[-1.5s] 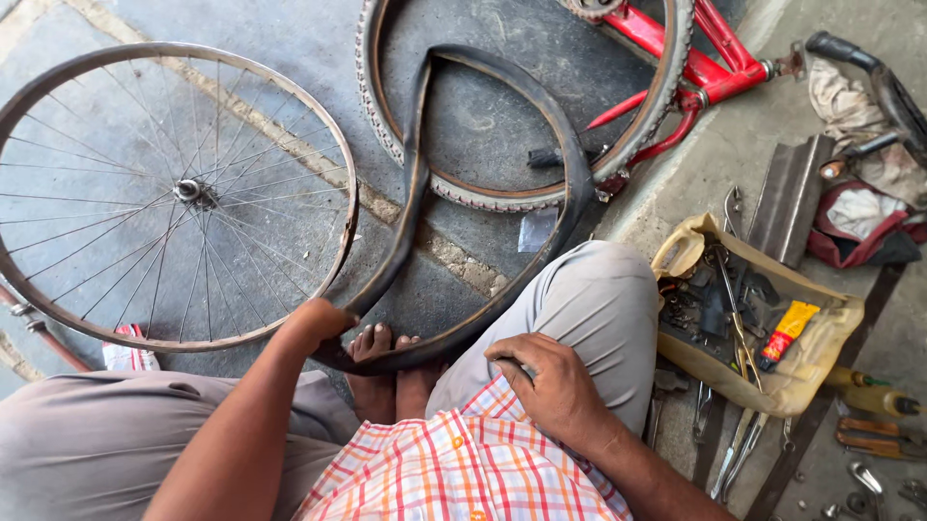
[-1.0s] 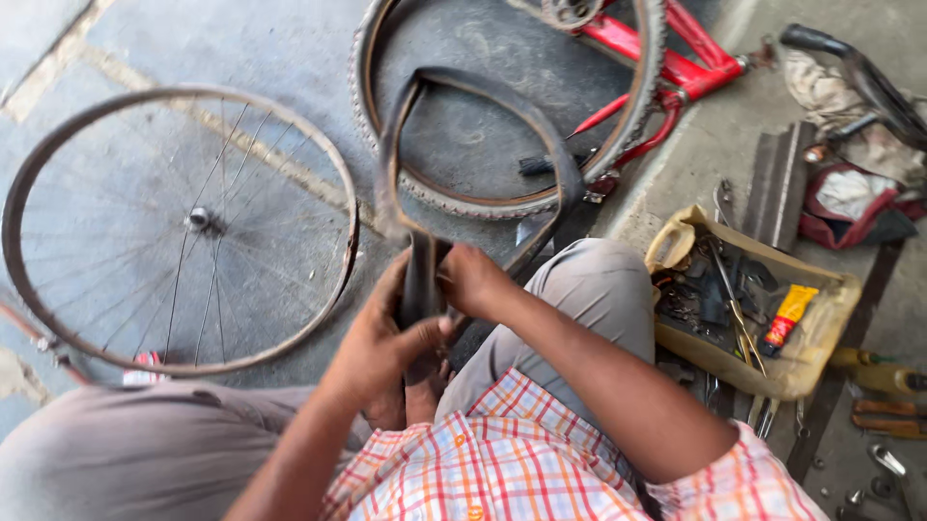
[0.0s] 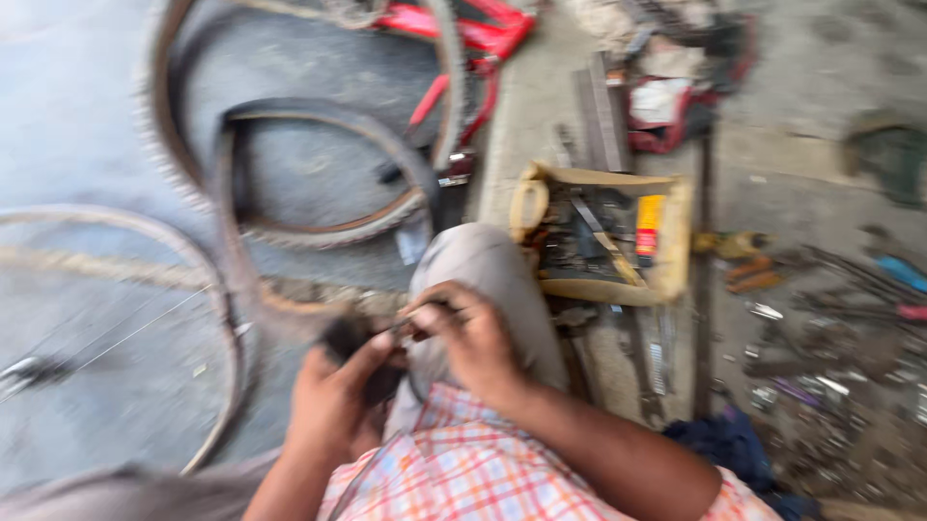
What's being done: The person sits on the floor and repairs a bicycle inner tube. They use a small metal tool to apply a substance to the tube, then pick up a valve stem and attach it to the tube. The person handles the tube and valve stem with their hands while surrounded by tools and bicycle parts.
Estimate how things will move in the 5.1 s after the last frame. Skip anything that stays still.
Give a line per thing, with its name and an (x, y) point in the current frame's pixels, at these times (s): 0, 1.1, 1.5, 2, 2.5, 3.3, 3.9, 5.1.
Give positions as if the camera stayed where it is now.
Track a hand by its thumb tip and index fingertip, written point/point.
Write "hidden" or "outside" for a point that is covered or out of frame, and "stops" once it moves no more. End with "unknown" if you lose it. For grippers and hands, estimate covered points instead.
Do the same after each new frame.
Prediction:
black rubber inner tube: (297, 318) (290, 346) (287, 341) (284, 328) (286, 332) (286, 338) (273, 359) (264, 377)
small metal valve stem: hidden (394, 351) (398, 345) (391, 340) (394, 344) (395, 350) (386, 356) (379, 380)
left hand: (383, 343)/(383, 339) (390, 370)/(398, 375) (388, 361)/(401, 325) (379, 359)/(390, 367) (381, 364)/(393, 375) (388, 366)/(386, 323) (366, 377)/(387, 381) (361, 387)/(373, 334)
right hand: (418, 313)/(411, 314) (408, 347)/(409, 348) (430, 330)/(423, 307) (570, 260)/(562, 246) (569, 263)/(564, 253) (530, 250)/(524, 233) (406, 353)/(399, 339) (361, 397)/(380, 370)

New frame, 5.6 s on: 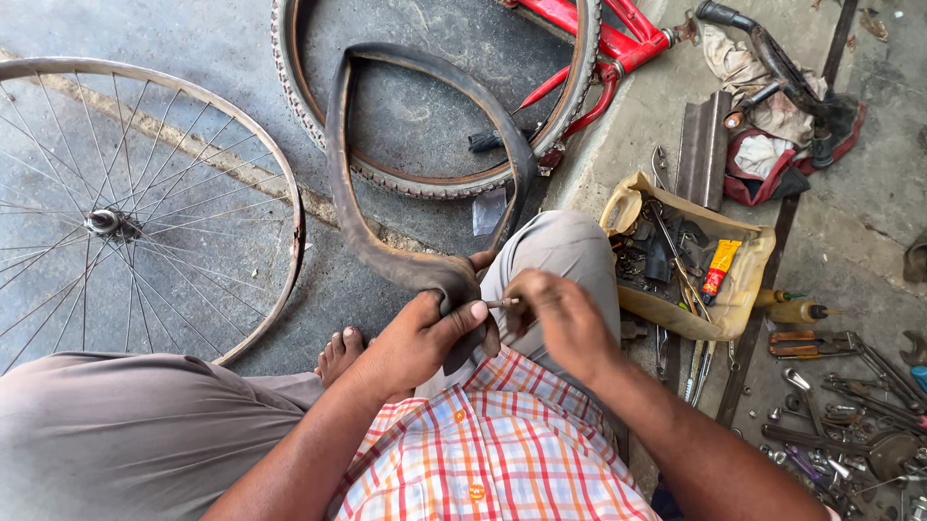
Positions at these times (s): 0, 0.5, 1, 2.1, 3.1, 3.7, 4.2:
black rubber inner tube: (398, 266) (411, 260) (415, 244) (408, 249) (396, 266) stops
small metal valve nut: hidden hidden hidden hidden (555, 269) (505, 303) (497, 308)
steel scissors: (676, 258) (676, 258) (676, 258) (673, 238) (677, 256) stops
left hand: (482, 306)/(486, 265) (484, 313)/(472, 331) (496, 299)/(487, 323) (485, 297)/(479, 320) (477, 309)/(486, 310) (481, 313)/(479, 321) (479, 310)/(479, 261)
right hand: (533, 282)/(508, 308) (519, 318)/(512, 296) (524, 307)/(517, 276) (643, 278)/(633, 267) (567, 275)/(560, 262) (507, 313)/(511, 300) (495, 314)/(501, 302)

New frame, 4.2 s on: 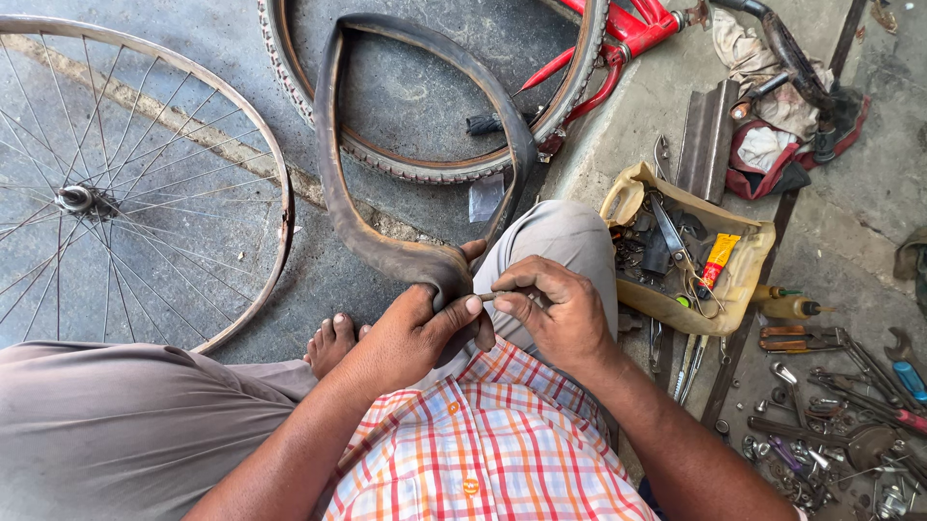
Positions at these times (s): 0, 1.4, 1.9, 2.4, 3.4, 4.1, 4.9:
small metal valve stem: (488, 295) (488, 286) (491, 293) (493, 314) (502, 301) (492, 308) (498, 291)
left hand: (480, 298)/(479, 247) (454, 280)/(475, 254) (468, 290)/(488, 280) (486, 326)/(481, 344) (471, 322)/(473, 312) (487, 317)/(482, 313) (480, 306)/(471, 297)
right hand: (495, 301)/(501, 290) (509, 287)/(503, 263) (496, 304)/(492, 275) (492, 319)/(505, 306) (513, 280)/(494, 309) (498, 306)/(512, 313) (515, 291)/(515, 267)

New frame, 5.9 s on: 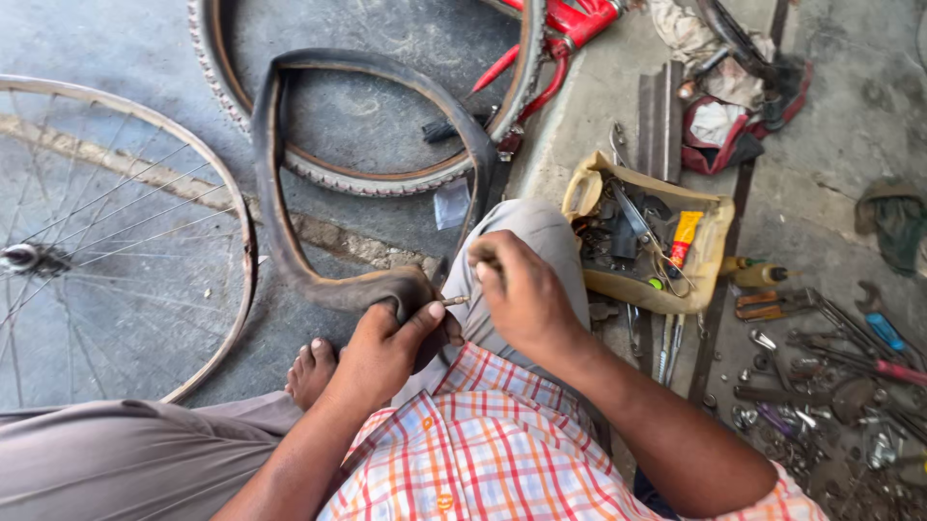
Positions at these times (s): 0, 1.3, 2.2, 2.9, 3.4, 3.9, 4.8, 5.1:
black rubber inner tube: (340, 292) (365, 250) (369, 248) (369, 250) (365, 252) (370, 249) (284, 304) (217, 300)
small metal valve stem: (455, 301) (454, 272) (445, 270) (451, 272) (449, 276) (469, 276) (401, 291) (294, 296)
steel scissors: (645, 234) (641, 214) stops
left hand: (440, 307)/(446, 319) (441, 276)/(443, 287) (436, 275)/(436, 277) (439, 275)/(442, 284) (438, 280)/(441, 290) (458, 288)/(462, 299) (380, 308)/(388, 303) (265, 293)/(284, 292)
right hand: (478, 262)/(478, 251) (655, 249)/(653, 243) (629, 241)/(627, 227) (642, 239)/(626, 234) (614, 231)/(608, 221) (617, 216)/(608, 198) (502, 258)/(494, 253) (474, 256)/(465, 248)

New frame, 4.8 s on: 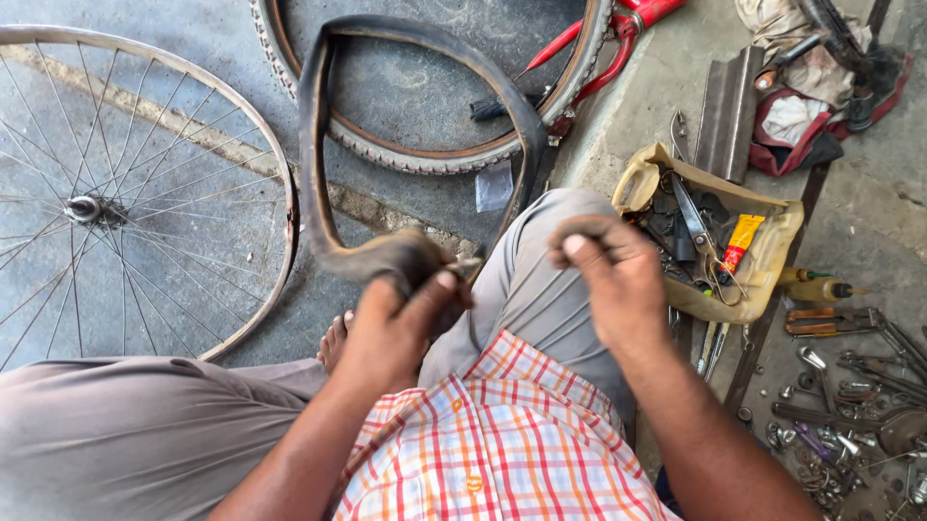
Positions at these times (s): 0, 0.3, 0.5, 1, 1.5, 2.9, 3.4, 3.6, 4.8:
black rubber inner tube: (355, 263) (292, 252) (291, 238) (295, 272) (316, 267) (334, 274) (336, 269) (347, 273) (345, 279)
small metal valve stem: (466, 263) (362, 257) (348, 243) (378, 288) (407, 271) (435, 273) (439, 270) (446, 276) (451, 280)
small metal valve nut: hidden hidden hidden hidden hidden (444, 264) (454, 262) (461, 274) (466, 278)
left hand: (445, 278)/(452, 274) (336, 251)/(352, 252) (321, 248)/(331, 217) (359, 290)/(335, 247) (392, 286)/(368, 242) (415, 287)/(422, 249) (423, 289)/(416, 263) (425, 289)/(412, 228) (434, 291)/(412, 230)
right hand: (568, 241)/(560, 236) (537, 236)/(529, 228) (491, 247)/(484, 236) (469, 295)/(462, 296) (427, 291)/(430, 287) (445, 258)/(447, 265) (463, 258)/(453, 249) (469, 274)/(460, 259) (470, 285)/(468, 271)

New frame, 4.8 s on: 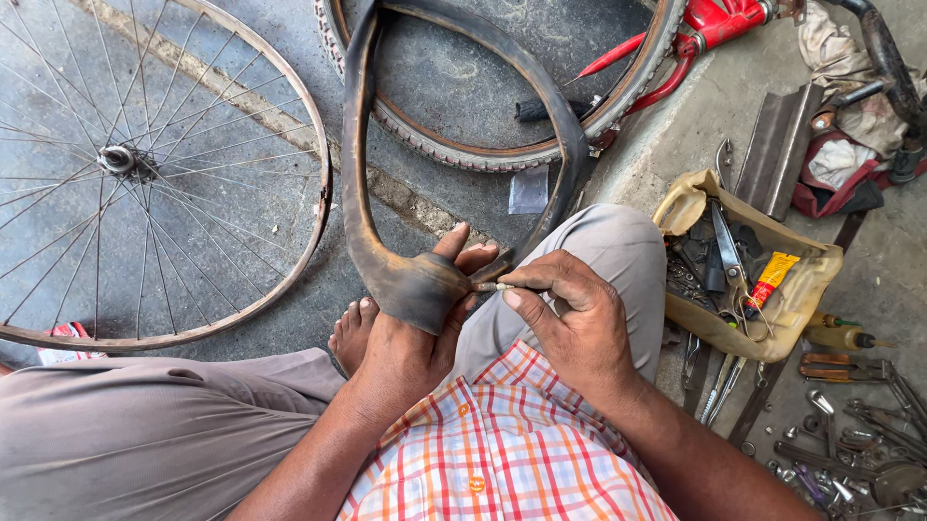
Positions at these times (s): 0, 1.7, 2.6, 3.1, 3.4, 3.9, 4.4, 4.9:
black rubber inner tube: (384, 272) (394, 277) (491, 123) (361, 33) (347, 35) (336, 264) (399, 265) (396, 264)
small metal valve stem: (491, 287) (500, 284) hidden hidden hidden (447, 279) (499, 285) (496, 289)
small metal valve nut: (505, 287) (510, 282) hidden hidden hidden (461, 272) (509, 276) (507, 286)
left hand: (472, 296)/(461, 232) (475, 310)/(476, 261) (376, 267)/(360, 215) (336, 266)/(320, 219) (341, 270)/(326, 224) (433, 294)/(431, 284) (489, 303)/(489, 293) (486, 300)/(490, 300)

